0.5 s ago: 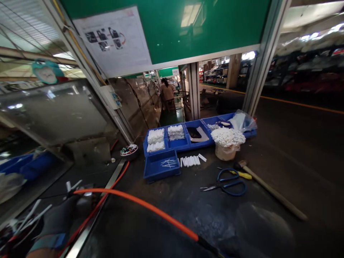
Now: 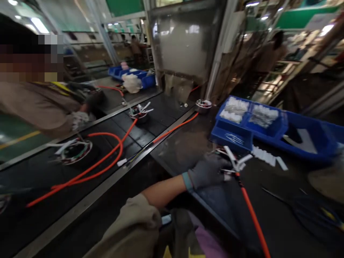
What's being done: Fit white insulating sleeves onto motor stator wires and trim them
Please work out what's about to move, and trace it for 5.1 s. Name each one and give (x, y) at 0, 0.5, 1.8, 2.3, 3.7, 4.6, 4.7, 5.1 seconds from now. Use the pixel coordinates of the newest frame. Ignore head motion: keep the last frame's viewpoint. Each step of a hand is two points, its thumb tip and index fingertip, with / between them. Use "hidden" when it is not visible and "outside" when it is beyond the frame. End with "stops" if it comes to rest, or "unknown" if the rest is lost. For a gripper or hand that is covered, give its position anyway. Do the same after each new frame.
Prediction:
motor stator with orange cable and white sleeves: (226, 163) (228, 165) (226, 166) (225, 166) (223, 171) stops
thin white cable tie: hidden hidden hidden hidden hidden (236, 224) (251, 229) (248, 222)
left hand: (224, 170)/(225, 161) (165, 154)/(163, 152) (231, 180)/(231, 184) (232, 180)/(231, 185) (231, 186)/(235, 191) (234, 186)/(229, 189) (236, 190)/(234, 190) (229, 195)/(238, 186)

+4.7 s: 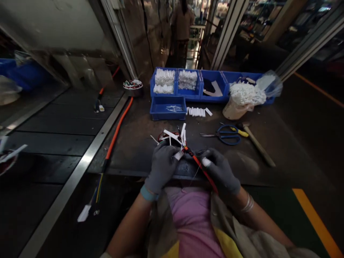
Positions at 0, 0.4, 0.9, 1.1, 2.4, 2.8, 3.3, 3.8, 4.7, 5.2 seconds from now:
motor stator with orange cable and white sleeves: (171, 143) (172, 144) (172, 144) (172, 144) (172, 145) (172, 145) (172, 146) (171, 144) (170, 142) (179, 143)
thin white cable tie: (197, 171) (190, 170) (188, 167) (188, 167) hidden hidden hidden hidden hidden hidden
left hand: (182, 151)/(181, 153) (180, 159)/(183, 148) (180, 159)/(181, 148) (180, 159)/(181, 148) (176, 157)/(182, 153) (175, 157)/(182, 153) (176, 157)/(181, 153) (176, 155)/(180, 153) (170, 146)/(173, 147) (169, 151)/(180, 145)
right hand: (203, 159)/(203, 160) (206, 181)/(210, 181) (198, 181)/(199, 180) (202, 182)/(205, 182) (179, 159)/(182, 160) (178, 158)/(183, 158) (178, 158)/(182, 158) (182, 156)/(183, 161) (186, 144)/(184, 146) unknown

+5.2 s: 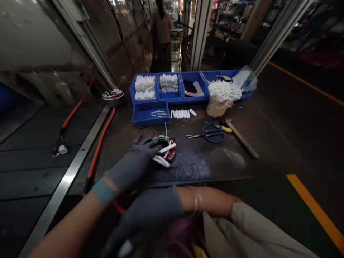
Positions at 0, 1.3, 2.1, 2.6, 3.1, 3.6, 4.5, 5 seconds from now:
left hand: (153, 160)/(164, 151) (142, 159)/(146, 154) (141, 159)/(144, 155) (167, 146)/(169, 144) (169, 144)/(165, 145) (163, 148)/(162, 150) (160, 154)/(163, 143) (151, 153)/(154, 149)

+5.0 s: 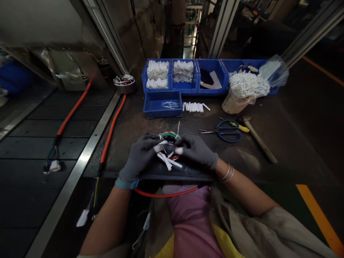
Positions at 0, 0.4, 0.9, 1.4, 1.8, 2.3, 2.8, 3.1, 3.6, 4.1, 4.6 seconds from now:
left hand: (163, 146)/(165, 142) (162, 149)/(167, 139) (171, 149)/(172, 144) (177, 152)/(178, 144) (176, 151)/(177, 143) (180, 156)/(180, 151) (173, 154)/(176, 154) (171, 150)/(174, 148) (176, 153)/(176, 149) (175, 155)/(178, 148) (175, 152)/(176, 145)
right hand: (175, 150)/(176, 146) (169, 143)/(166, 142) (177, 144)/(182, 148) (178, 152)/(183, 153) (177, 146)/(182, 145) (184, 162)/(185, 158) (171, 166)/(175, 164) (172, 153)/(172, 151) (174, 152)/(176, 148) (175, 154)/(177, 148) (175, 153)/(177, 151)

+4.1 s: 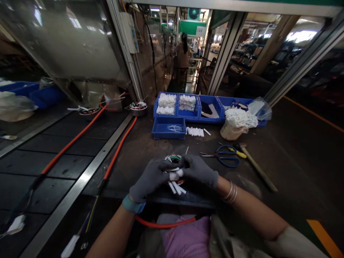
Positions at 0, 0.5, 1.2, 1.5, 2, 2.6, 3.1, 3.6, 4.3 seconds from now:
left hand: (181, 174)/(182, 168) (179, 172)/(180, 165) (179, 168)/(178, 169) (176, 174)/(181, 164) (172, 168)/(174, 167) (175, 169)/(177, 166) (174, 169)/(174, 166) (177, 170)/(178, 167) (182, 172)/(183, 171)

